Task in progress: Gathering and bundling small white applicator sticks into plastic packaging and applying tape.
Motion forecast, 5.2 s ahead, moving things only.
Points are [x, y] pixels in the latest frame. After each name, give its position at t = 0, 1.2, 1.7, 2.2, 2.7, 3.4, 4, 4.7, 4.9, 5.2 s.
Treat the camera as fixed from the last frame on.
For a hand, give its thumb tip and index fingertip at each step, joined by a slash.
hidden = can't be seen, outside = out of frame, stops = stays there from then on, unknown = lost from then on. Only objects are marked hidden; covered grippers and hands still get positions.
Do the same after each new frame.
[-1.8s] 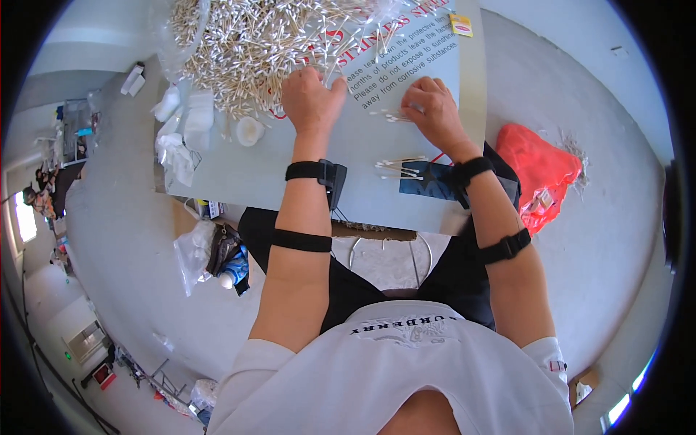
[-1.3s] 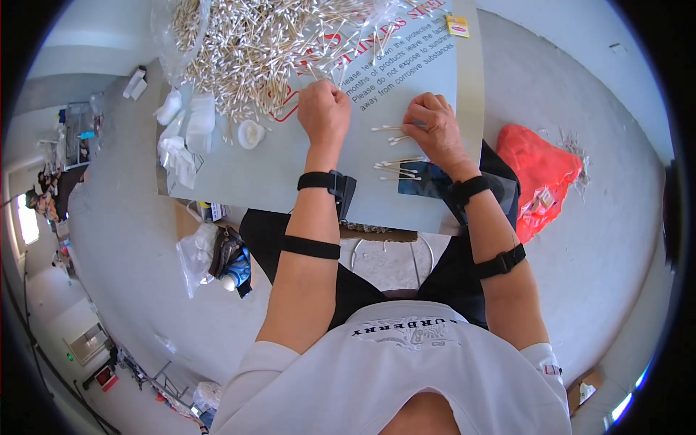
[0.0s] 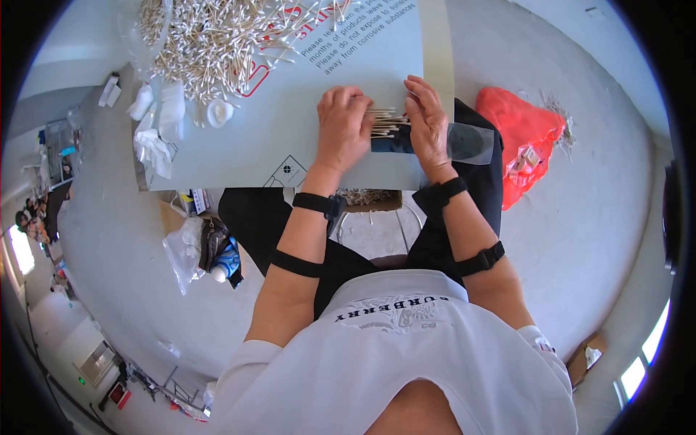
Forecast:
bunch of cotton swabs: [381, 123] [382, 126] [380, 123] [370, 123] [373, 121] [377, 129] [383, 130] [386, 128] [387, 127] [413, 129]
left hand: [364, 114]/[366, 97] [391, 148]/[367, 107] [391, 147]/[368, 106] [355, 124]/[334, 89] [356, 121]/[359, 120] [355, 115]/[357, 98] [378, 138]/[360, 99] [394, 152]/[380, 108] [400, 151]/[380, 108] [429, 151]/[406, 108]
right hand: [405, 102]/[404, 87] [408, 114]/[407, 98] [398, 122]/[398, 118] [399, 109]/[399, 96] [391, 123]/[392, 120] [412, 114]/[409, 102] [403, 141]/[400, 105] [438, 138]/[443, 139] [432, 135]/[434, 133] [439, 133]/[442, 133]

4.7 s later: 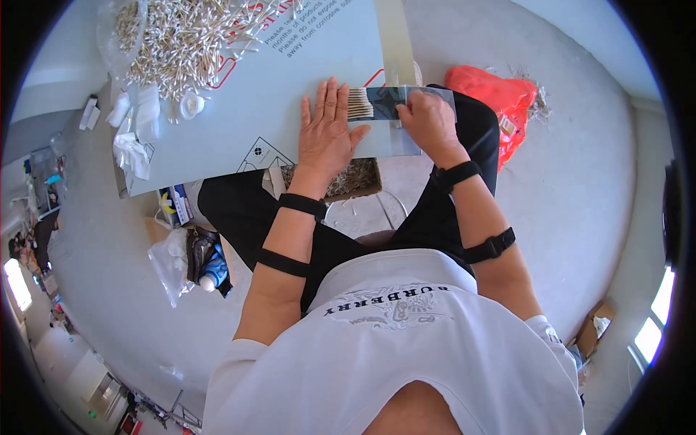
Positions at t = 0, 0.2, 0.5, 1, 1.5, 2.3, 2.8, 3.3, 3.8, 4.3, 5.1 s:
bunch of cotton swabs: [352, 103] [353, 103] [379, 101] [395, 103] [408, 101] [402, 102] [399, 102] [398, 103] [396, 102] [389, 103] [401, 103]
small clear plastic bag: [433, 104] [438, 105] [435, 103] [436, 101] [429, 101] [435, 101] [435, 103] [432, 103] [428, 101] [419, 103] [427, 102]
left hand: [363, 126]/[343, 84] [368, 124]/[344, 84] [398, 121]/[369, 82] [411, 126]/[392, 85] [389, 92]/[362, 65] unknown
right hand: [405, 106]/[411, 108] [398, 105]/[401, 104] [405, 103]/[409, 104] [411, 98]/[413, 103] [418, 101]/[419, 109] [413, 101]/[410, 102] [412, 106]/[413, 109] [419, 95]/[410, 103] [416, 90]/[402, 106] [406, 91]/[403, 117] [419, 90]/[405, 111]

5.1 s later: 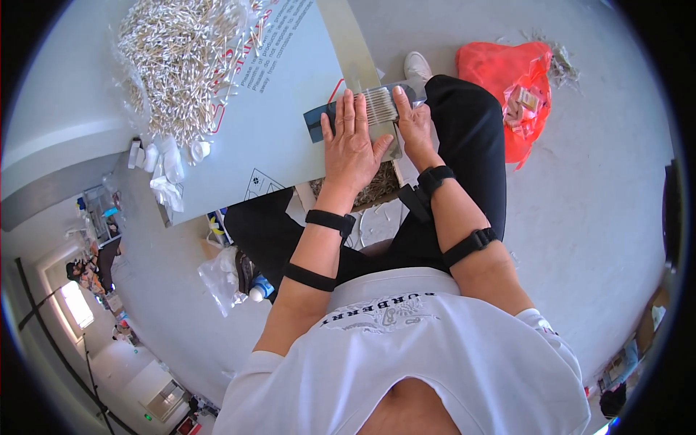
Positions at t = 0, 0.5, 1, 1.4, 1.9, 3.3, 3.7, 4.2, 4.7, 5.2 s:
stack of yellow labels: outside outside outside outside [322, 31] [318, 58] [320, 58] [313, 42] [320, 39] [316, 35]
left hand: [387, 135]/[357, 96] [388, 136]/[357, 96] [336, 91]/[321, 67] outside [328, 44]/[317, 26] [207, 153]/[207, 155] [195, 147]/[196, 150] [290, 55]/[289, 69] [317, 45]/[315, 54] [314, 40]/[310, 48]
right hand: [397, 86]/[392, 112] [390, 90]/[393, 111] [425, 43]/[427, 49] [391, 6]/[389, 12] [340, 20]/[344, 23] [319, 55]/[314, 50] [321, 57]/[315, 52] [316, 38]/[312, 39] [321, 30]/[323, 35] [322, 25]/[322, 31]

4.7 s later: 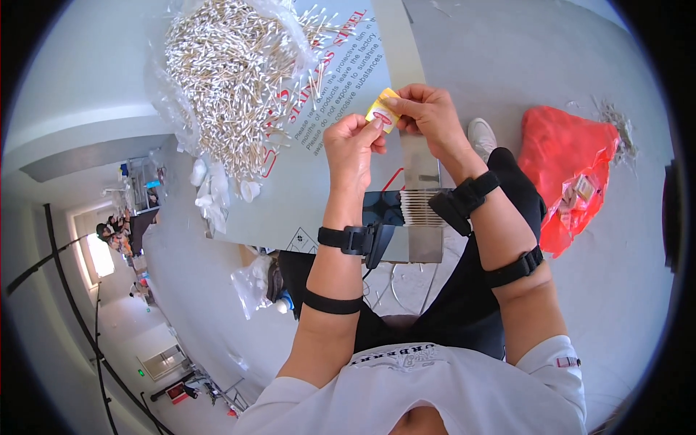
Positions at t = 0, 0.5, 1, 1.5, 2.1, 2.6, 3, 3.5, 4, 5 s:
stack of yellow labels: [385, 111] [383, 105] [406, 93] [397, 98] [399, 99] [402, 101] [407, 97] [400, 98] [402, 99] [410, 93]
left hand: [380, 117]/[377, 128] [378, 109]/[373, 119] [374, 119]/[370, 122] [386, 97]/[380, 102] [380, 105]/[380, 95] [382, 107]/[381, 91] [371, 119]/[368, 113] [391, 97]/[387, 102] [378, 102]/[382, 98] [392, 88]/[381, 98]
right hand: [387, 99]/[389, 104] [389, 94]/[388, 98] [404, 92]/[401, 84] [398, 91]/[395, 87] [395, 96]/[392, 88] [398, 89]/[392, 91] [408, 82]/[399, 85] [397, 91]/[392, 92] [392, 100]/[394, 94] [407, 86]/[404, 84]

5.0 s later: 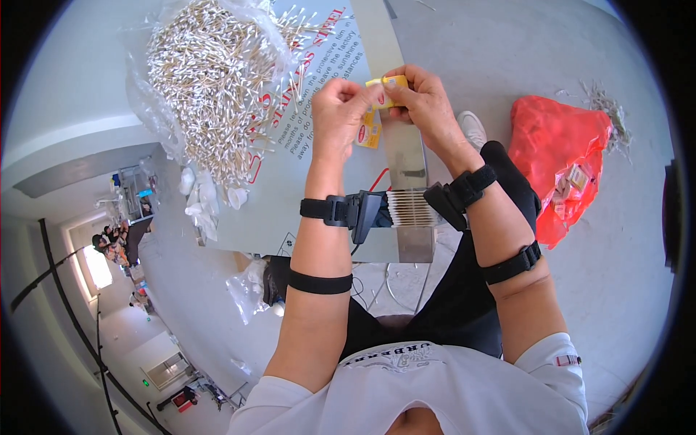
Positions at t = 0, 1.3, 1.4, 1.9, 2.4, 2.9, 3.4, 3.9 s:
left hand: [371, 87]/[361, 97] [386, 94]/[376, 99] [389, 97]/[380, 102] [374, 97]/[371, 104] [372, 97]/[369, 106] [356, 102]/[356, 107] [377, 99]/[371, 105] [362, 94]/[365, 105]

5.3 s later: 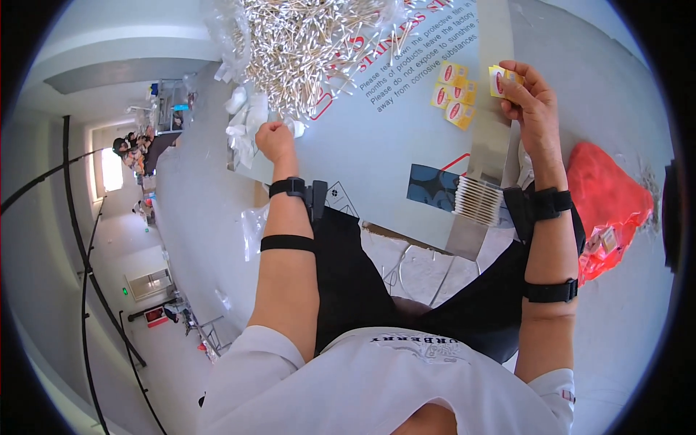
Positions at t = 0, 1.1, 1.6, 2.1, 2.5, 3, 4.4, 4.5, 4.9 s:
yellow label: hidden hidden hidden hidden [479, 92] [445, 103] hidden hidden hidden
left hand: [284, 121]/[284, 121] [494, 83]/[484, 95] [485, 90]/[479, 101] [477, 89]/[473, 92] [474, 90]/[467, 91] [444, 104]/[434, 102] [456, 102]/[447, 106] [454, 101]/[445, 102] [487, 85]/[479, 89]
right hand: [504, 79]/[502, 66] [491, 94]/[493, 70] [492, 95]/[493, 76] [493, 96]/[489, 78] [503, 85]/[496, 76] [504, 77]/[497, 69] [503, 83]/[500, 69] [500, 84]/[496, 69] [486, 93]/[486, 75]

